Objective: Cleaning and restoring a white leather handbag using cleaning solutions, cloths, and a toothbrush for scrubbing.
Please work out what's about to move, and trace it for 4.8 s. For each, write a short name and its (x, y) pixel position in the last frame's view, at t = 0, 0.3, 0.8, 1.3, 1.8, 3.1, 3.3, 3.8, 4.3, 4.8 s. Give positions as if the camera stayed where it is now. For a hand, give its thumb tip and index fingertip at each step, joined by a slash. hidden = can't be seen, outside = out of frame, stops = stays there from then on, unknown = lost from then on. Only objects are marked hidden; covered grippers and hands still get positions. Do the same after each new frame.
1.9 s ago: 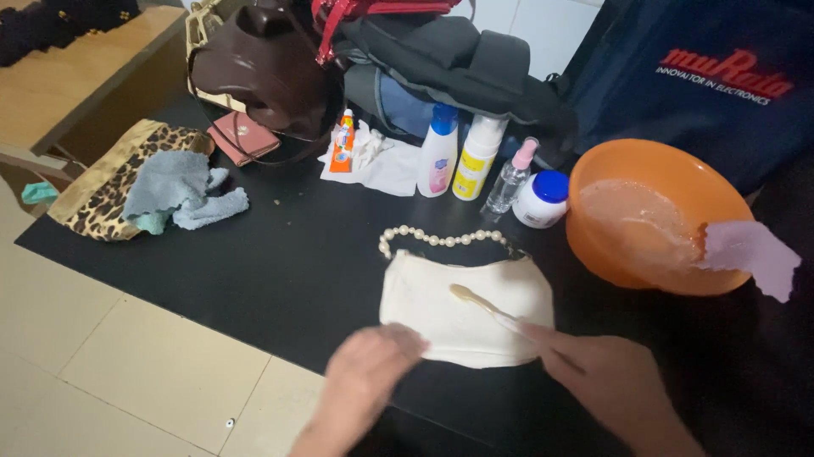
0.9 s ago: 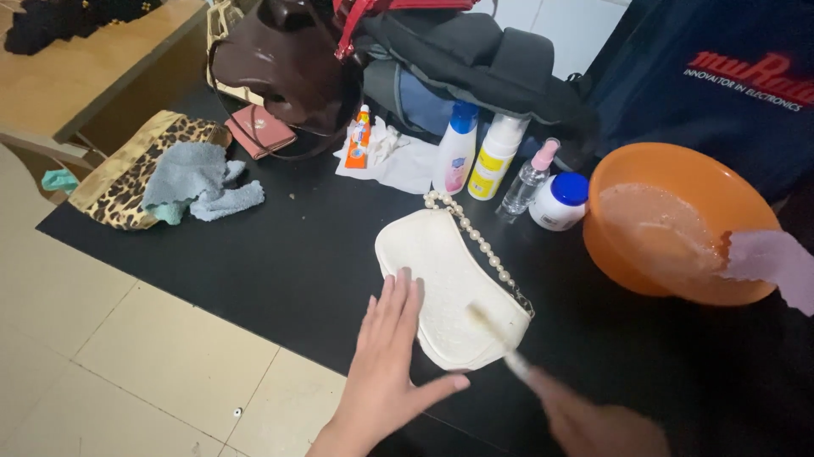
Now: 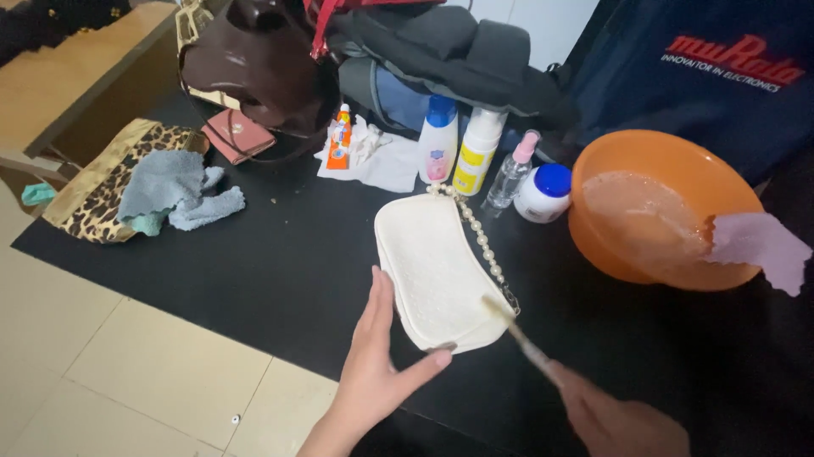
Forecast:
white handbag with pearl strap: (441, 273) (438, 272) (441, 276) (440, 272) (439, 279) (438, 281) (435, 281) (434, 283) (423, 276) (420, 276)
white toothbrush: (527, 345) (524, 343) (515, 347) (515, 346) (518, 355) (507, 347) (517, 337) (519, 335) (491, 339) (476, 328)
left hand: (449, 351)/(382, 266) (450, 344)/(389, 269) (451, 348)/(393, 270) (446, 350)/(394, 272) (413, 318)/(372, 266) (409, 320)/(391, 313) (407, 322)/(385, 320) (409, 323)/(384, 320) (375, 289)/(380, 273) (378, 292)/(368, 286)
right hand: (556, 402)/(536, 361) (553, 400)/(544, 366) (551, 405)/(539, 368) (557, 390)/(544, 351) (543, 438)/(529, 379) (539, 393)/(531, 354) (551, 386)/(538, 345) (554, 389)/(535, 343) (530, 383)/(511, 349) (503, 385)/(493, 350)

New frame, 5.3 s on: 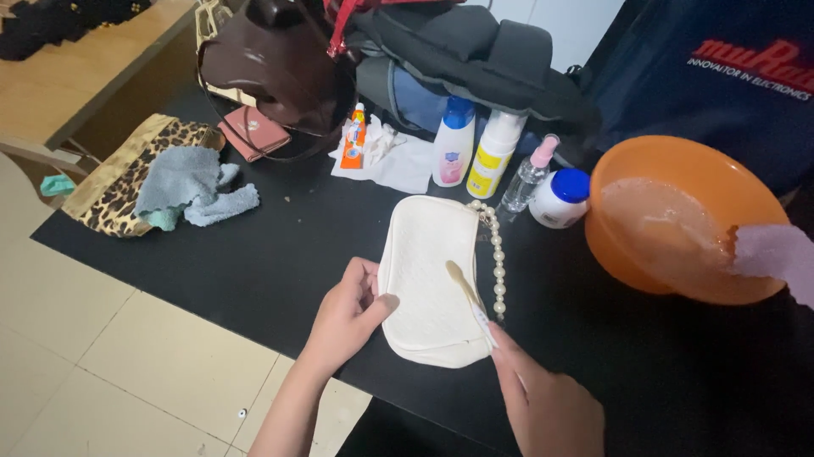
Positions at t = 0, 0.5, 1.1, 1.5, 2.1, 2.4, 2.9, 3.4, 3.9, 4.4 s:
white toothbrush: (482, 320) (485, 310) (504, 325) (500, 316) (495, 320) (515, 383) (500, 346) (500, 322) (474, 349) (449, 348)
left hand: (392, 298)/(382, 290) (392, 297)/(381, 289) (392, 297)/(383, 286) (394, 297)/(385, 285) (394, 296)/(382, 290) (392, 300)/(382, 292) (383, 296)/(389, 284) (383, 295)/(393, 279) (378, 285)/(391, 259) (383, 262)/(401, 245)
right hand: (502, 368)/(497, 336) (511, 356)/(501, 325) (541, 364)/(528, 342) (533, 362)/(521, 334) (521, 366)/(509, 336) (542, 447)/(532, 396) (546, 374)/(522, 350) (542, 349)/(522, 325) (522, 369)/(497, 345) (494, 379)/(467, 354)

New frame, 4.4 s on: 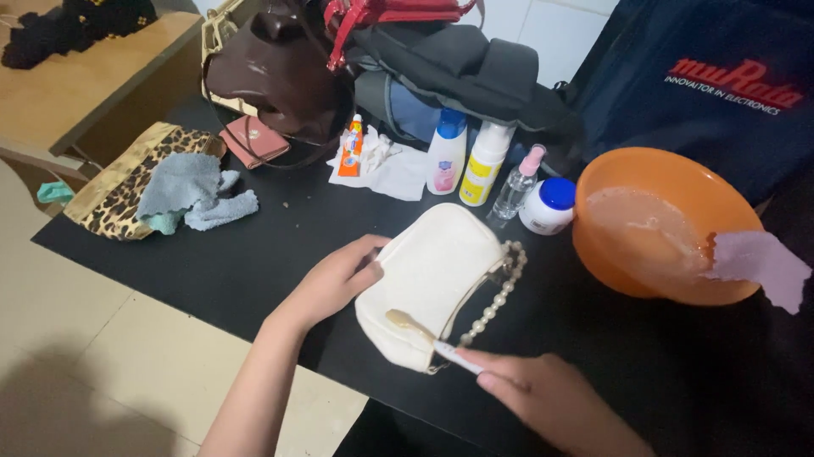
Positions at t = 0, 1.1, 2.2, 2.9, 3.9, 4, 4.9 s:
white handbag with pearl strap: (427, 284) (411, 285) stops
white toothbrush: (443, 348) (468, 300) (475, 299) (465, 309) (489, 283) stops
left hand: (380, 265)/(397, 249) (358, 274)/(377, 261) (358, 275)/(375, 259) stops
right hand: (487, 378)/(460, 354) (514, 331)/(501, 308) (508, 340)/(502, 314) (504, 340)/(498, 315) (508, 321)/(507, 293) (508, 322)/(508, 295) (510, 315)/(511, 289)

